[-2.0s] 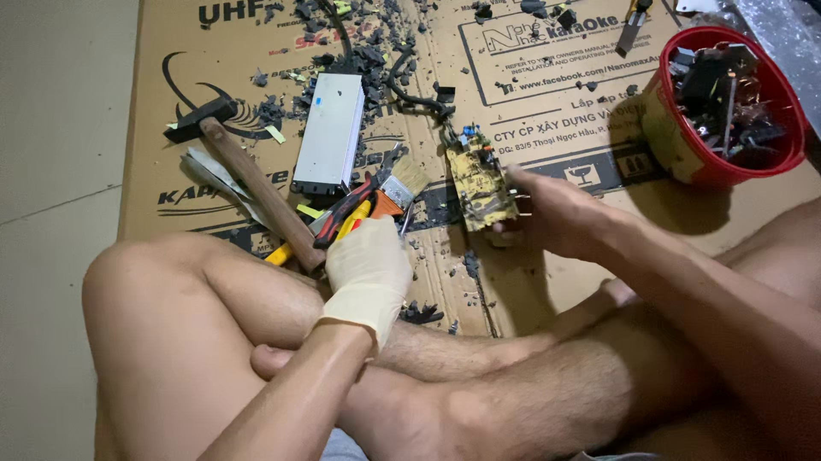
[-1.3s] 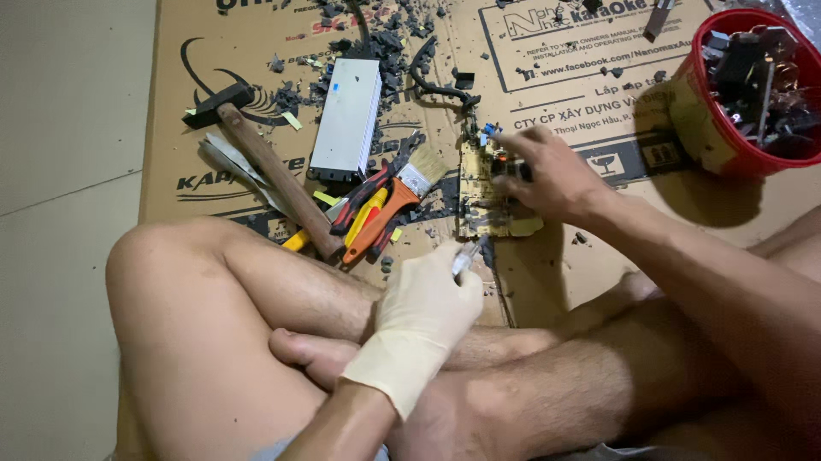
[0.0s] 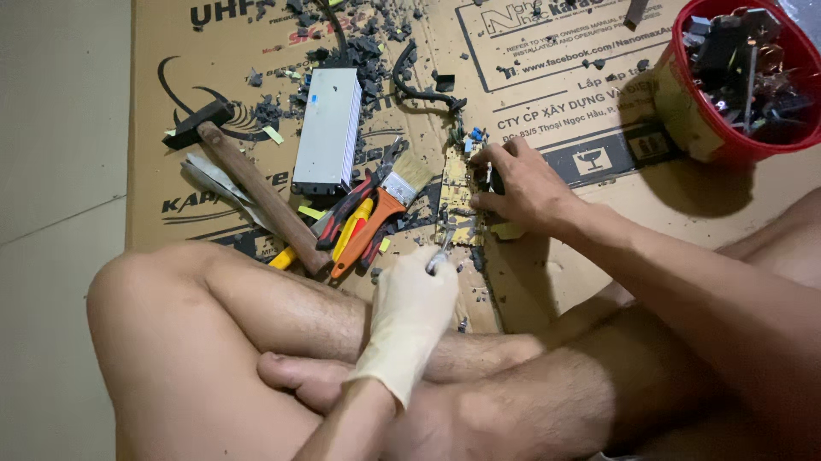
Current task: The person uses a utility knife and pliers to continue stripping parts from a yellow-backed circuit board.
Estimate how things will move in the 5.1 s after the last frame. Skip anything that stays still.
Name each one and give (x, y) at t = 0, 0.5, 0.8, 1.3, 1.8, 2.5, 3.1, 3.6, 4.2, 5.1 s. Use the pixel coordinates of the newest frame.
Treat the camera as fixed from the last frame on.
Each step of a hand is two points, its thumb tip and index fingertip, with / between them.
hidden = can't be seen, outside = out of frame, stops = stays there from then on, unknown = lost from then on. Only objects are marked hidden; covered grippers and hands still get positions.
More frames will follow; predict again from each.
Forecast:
yellow circuit board with black cable: (467, 195) (464, 189) (454, 187) (467, 189) (467, 176) stops
chisel-like tool with amber handle: (436, 261) (427, 258) (420, 263) (409, 257) stops
left hand: (444, 265)/(448, 257) (432, 251)/(437, 242) (425, 239)/(431, 245) (419, 249)/(422, 240) (427, 258)/(436, 254) (425, 261)/(437, 260) (425, 261)/(435, 255) (427, 257)/(431, 252) (426, 259)/(433, 254) (420, 263)/(437, 263)
right hand: (473, 198)/(478, 163) (470, 197)/(481, 160) (466, 200)/(486, 164) (486, 186)/(487, 163) (456, 231)/(460, 225) (461, 221)/(477, 218) (484, 196)/(488, 203) (457, 224)/(469, 219) (466, 217)/(477, 215) (458, 229)/(464, 228)

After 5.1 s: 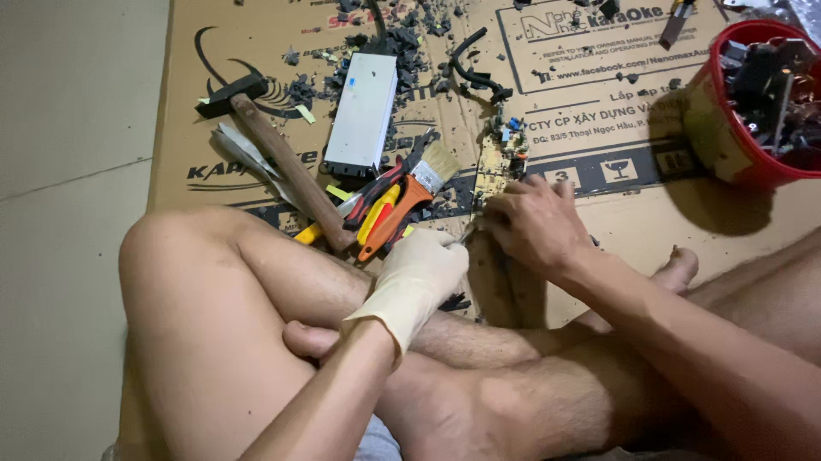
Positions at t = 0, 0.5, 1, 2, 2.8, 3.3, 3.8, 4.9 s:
yellow circuit board with black cable: (499, 174) (497, 171) (499, 180) (476, 185) stops
chisel-like tool with amber handle: (455, 243) (455, 241) (447, 265) (447, 265) (447, 265) (446, 259) (457, 254) (468, 248)
red and black pliers: (387, 184) (387, 184) (401, 167) (401, 131) (403, 188) (406, 179) stops
left hand: (454, 249)/(467, 252) (456, 247)/(465, 247) (405, 208)/(393, 194) (402, 172)/(386, 185) (437, 273)/(432, 254) (439, 266)/(429, 275) (440, 282)/(458, 251) (444, 278)/(468, 238)
right hand: (489, 222)/(494, 222) (489, 231)/(493, 228) (516, 203)/(529, 190) (487, 214)/(487, 201) (481, 237)/(474, 228) (479, 227)/(475, 224) (490, 199)/(484, 154) (495, 189)/(492, 162)

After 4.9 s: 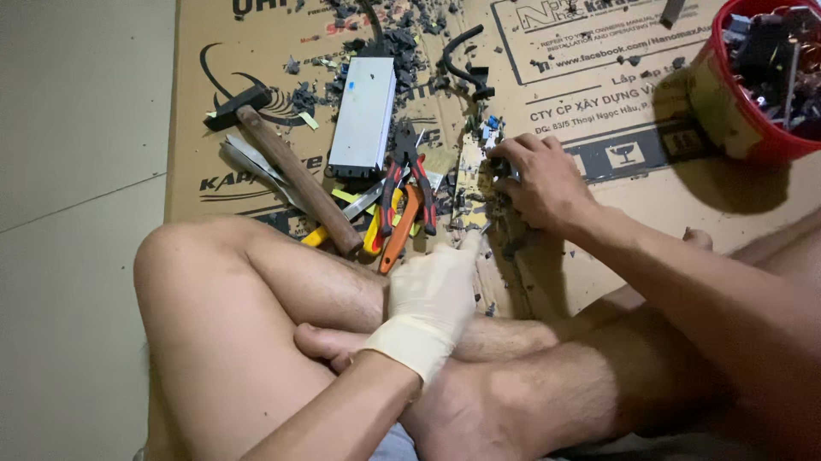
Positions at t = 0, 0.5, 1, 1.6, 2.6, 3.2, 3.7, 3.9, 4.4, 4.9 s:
yellow circuit board with black cable: (477, 177) (480, 176) (481, 173) (481, 174) (575, 170) (567, 192) (573, 184) (574, 181) (585, 177) (577, 184)
chisel-like tool with amber handle: (472, 241) (468, 242) (462, 229) (458, 220) (462, 266) stops
red and black pliers: (407, 177) (407, 177) (407, 177) (407, 177) (423, 160) (441, 167) (477, 188) (496, 200) (538, 244) (544, 256)
left hand: (451, 272)/(473, 231) (474, 247)/(476, 234) (465, 239)/(466, 228) (452, 234)/(448, 218) (434, 198)/(406, 175) (469, 200)/(453, 191) (497, 227)/(504, 169) (487, 258)/(503, 244) (513, 307)/(506, 272) (544, 300)/(544, 296)
right hand: (498, 181)/(494, 155) (497, 179)/(493, 155) (496, 178)/(492, 152) (487, 158)/(516, 145) (621, 83)/(552, 130) (618, 122)/(548, 154) (631, 128)/(558, 148) (642, 119)/(561, 140) (669, 113)/(579, 138) (659, 122)/(568, 146)

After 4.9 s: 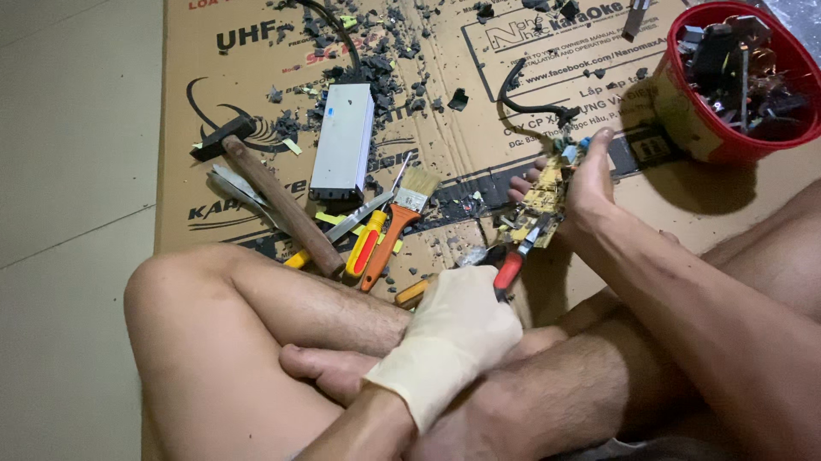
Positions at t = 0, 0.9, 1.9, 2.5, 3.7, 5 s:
yellow circuit board with black cable: (545, 195) (534, 191) (544, 187) (521, 182) (503, 195) (504, 204)
red and black pliers: (511, 268) (515, 288) (479, 245) (391, 177) (356, 199) (356, 199)
left hand: (513, 310)/(516, 306) (510, 312)/(534, 308) (464, 296)/(456, 262) (385, 206)/(365, 198) (489, 192)/(493, 220) (482, 221)/(481, 237)
right hand: (615, 132)/(535, 159) (593, 126)/(518, 156) (611, 128)/(534, 146) (552, 123)/(527, 147) (498, 151)/(490, 167) (491, 156)/(488, 175)

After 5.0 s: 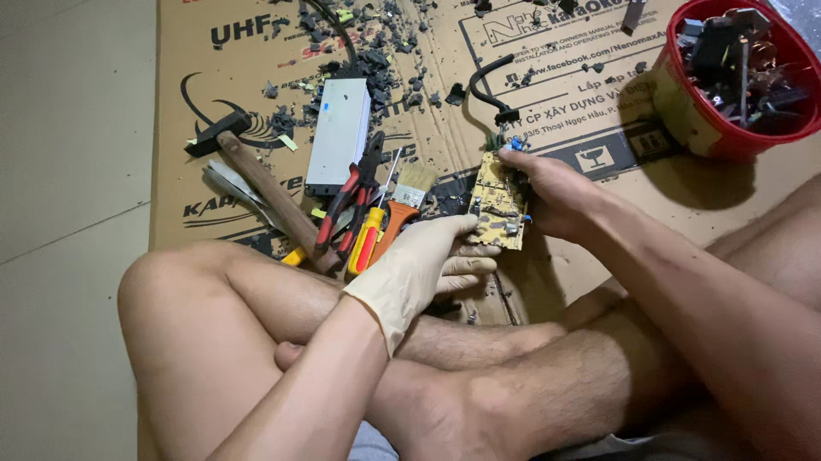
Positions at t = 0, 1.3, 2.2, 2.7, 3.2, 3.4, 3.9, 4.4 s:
yellow circuit board with black cable: (500, 199) (480, 211) stops
small dark circuit component: (476, 206) (477, 169) (469, 177) (472, 174) (468, 182) (470, 185) stops
left hand: (479, 217)/(478, 232) (453, 203)/(456, 202) (459, 188)/(463, 178) (480, 181)/(481, 185) (470, 190)/(475, 183) (469, 190)/(475, 189) (443, 179)/(450, 183) (466, 196)/(474, 200)
right hand: (488, 151)/(485, 170) (478, 161)/(479, 167) (478, 187)/(470, 176) (485, 183)/(479, 173) (477, 190)/(474, 184) (474, 193)/(472, 187) stops

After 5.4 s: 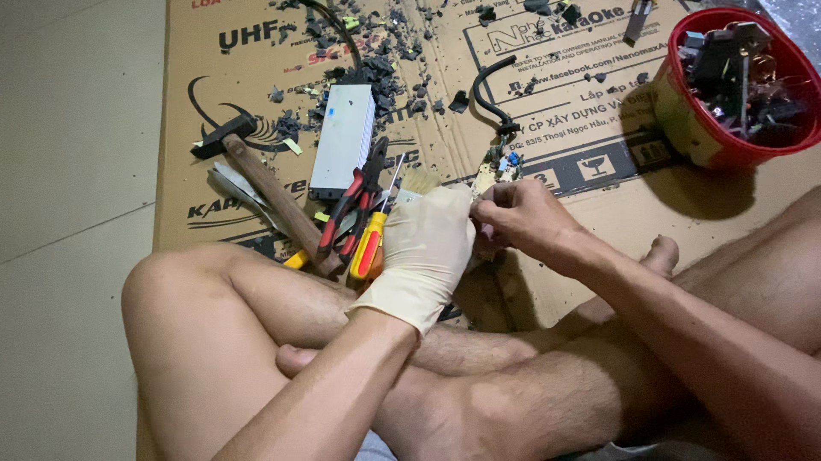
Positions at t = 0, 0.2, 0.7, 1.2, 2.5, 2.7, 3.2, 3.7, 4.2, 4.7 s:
small dark circuit component: (472, 206) (472, 201) (472, 197) (467, 201) (462, 199) (463, 199) (468, 205) (463, 204) (470, 205) (516, 164)
left hand: (457, 216)/(459, 217) (459, 208)/(457, 209) (461, 201)/(466, 202) (453, 205)/(460, 205) (454, 203)/(463, 206) (455, 205)/(460, 207) (455, 210)/(462, 208) (452, 210)/(463, 204) (454, 211)/(462, 207) (492, 171)/(493, 172)
right hand: (472, 212)/(474, 224) (472, 201)/(471, 219) (483, 189)/(476, 201) (474, 196)/(468, 209) (463, 196)/(470, 218) (467, 196)/(468, 219) (476, 203)/(475, 219) (465, 201)/(465, 217) (470, 201)/(466, 219) (513, 171)/(514, 185)

